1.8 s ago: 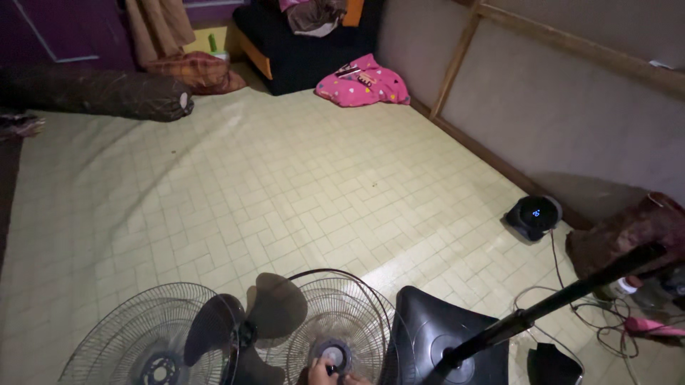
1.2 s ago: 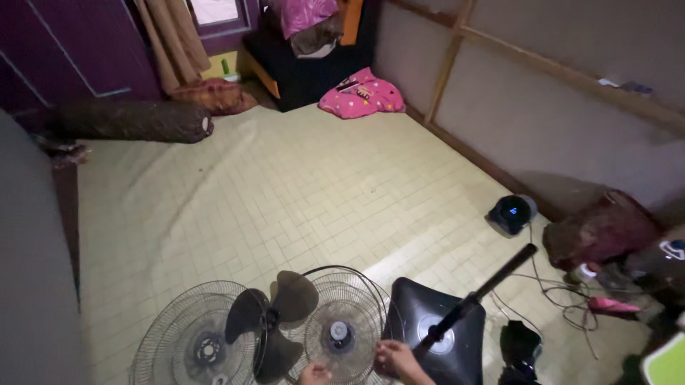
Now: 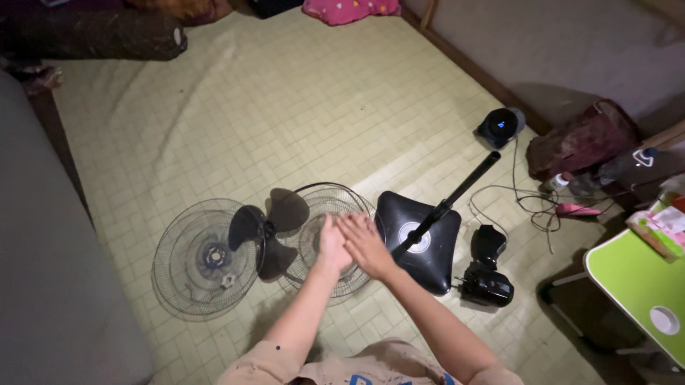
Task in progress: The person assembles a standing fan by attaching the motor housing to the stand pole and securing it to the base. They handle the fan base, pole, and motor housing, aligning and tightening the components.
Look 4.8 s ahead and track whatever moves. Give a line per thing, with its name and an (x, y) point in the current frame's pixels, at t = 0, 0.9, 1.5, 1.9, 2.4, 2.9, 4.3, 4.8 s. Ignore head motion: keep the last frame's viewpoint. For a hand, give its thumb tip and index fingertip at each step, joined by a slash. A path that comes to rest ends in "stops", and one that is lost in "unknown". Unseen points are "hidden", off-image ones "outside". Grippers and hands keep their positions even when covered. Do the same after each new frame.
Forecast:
small black locking knob: hidden hidden hidden (336, 246) (417, 235) (430, 219) stops
left hand: (328, 213)/(357, 210) (341, 252)/(338, 240) (334, 252)/(335, 250) (342, 249)/(337, 246) (420, 235)/(420, 230) (430, 222)/(428, 215) (441, 217)/(437, 213) (437, 218)/(434, 214)
right hand: (345, 242)/(338, 219) (362, 241)/(362, 226) (377, 240)/(378, 225) (426, 227)/(432, 223) (462, 198)/(477, 181) (457, 196)/(455, 188) (451, 202)/(454, 193) (450, 202)/(453, 194)

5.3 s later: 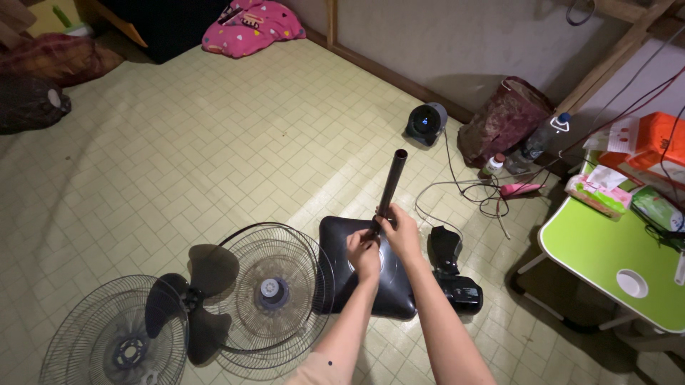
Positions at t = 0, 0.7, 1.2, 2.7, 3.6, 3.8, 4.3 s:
left hand: (375, 238)/(371, 233) (375, 241)/(369, 237) (371, 231)/(370, 228) (369, 227)/(363, 223) (369, 224)/(377, 224) (373, 224)/(371, 221) (368, 227)/(375, 229)

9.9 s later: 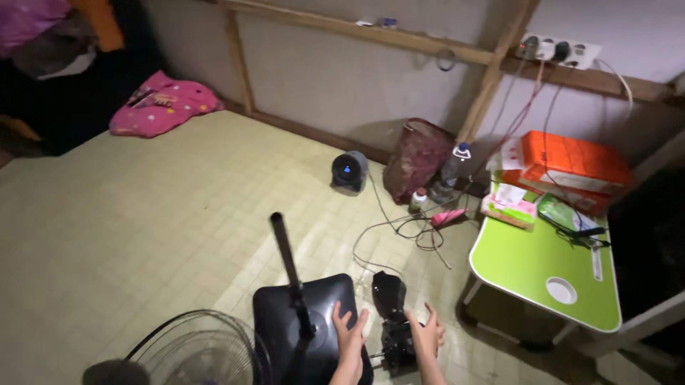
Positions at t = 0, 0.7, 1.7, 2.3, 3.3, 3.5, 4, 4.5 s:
black fan motor housing: (396, 332) (411, 326) (397, 326) (422, 314) (355, 282) (355, 273) (292, 293) (305, 170)
left hand: (364, 313)/(338, 304) (419, 345)/(380, 305) (411, 344)/(384, 306) (413, 376)/(384, 303) (245, 321)/(229, 231) (221, 314)/(203, 218) (268, 317)/(274, 199) (343, 260)/(341, 98)
right hand: (407, 313)/(429, 306) (411, 332)/(441, 327) (414, 323)/(429, 324) (448, 321)/(457, 310) (418, 274)/(397, 264) (415, 261)/(398, 250) (385, 230)/(396, 220) (354, 156)/(416, 146)

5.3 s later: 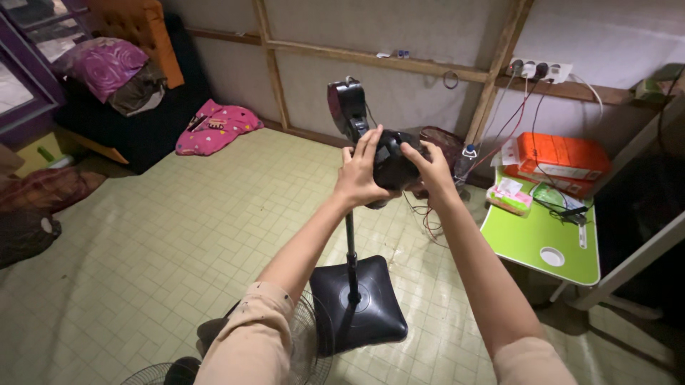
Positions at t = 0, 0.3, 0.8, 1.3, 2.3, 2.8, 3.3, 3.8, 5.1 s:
black fan motor housing: (390, 154) (391, 163) (405, 183) (408, 197) (407, 182) (380, 127) (351, 107) (344, 123) (344, 131)
left hand: (395, 197)/(380, 126) (393, 207)/(386, 138) (403, 230)/(406, 160) (386, 251)/(414, 198) (380, 217)/(389, 141) (373, 165)/(338, 88) (347, 123)/(313, 76) (343, 139)/(305, 94) (360, 157)/(292, 122)
right hand: (407, 148)/(410, 144) (416, 162)/(413, 150) (436, 186)/(422, 172) (455, 174)/(425, 178) (461, 165)/(415, 168) (441, 133)/(407, 139) (402, 132)/(392, 117) (388, 152)/(376, 134) (335, 214)/(349, 165)

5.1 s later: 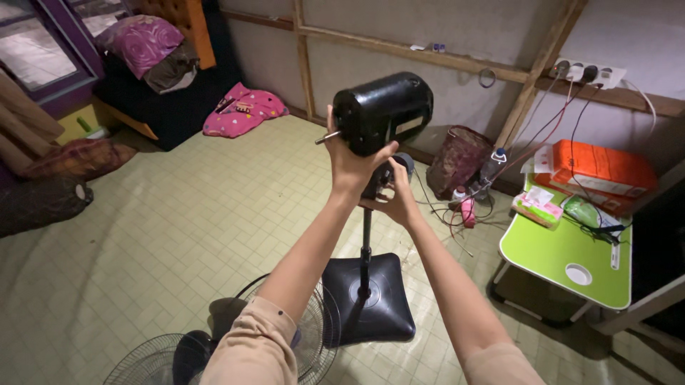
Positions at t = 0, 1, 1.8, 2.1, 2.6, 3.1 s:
black fan motor housing: (381, 118) (378, 134) (371, 138) (369, 141) (369, 139) (381, 137)
left hand: (396, 145)/(329, 103) (358, 156)/(361, 128) (371, 204)/(361, 174) (367, 209)/(363, 180) (369, 206)/(360, 172) (379, 201)/(354, 189)
right hand: (362, 204)/(383, 154) (351, 201)/(395, 174) (362, 219)/(364, 212) (364, 220)/(366, 214) (363, 218)/(366, 213) (370, 226)/(367, 216)

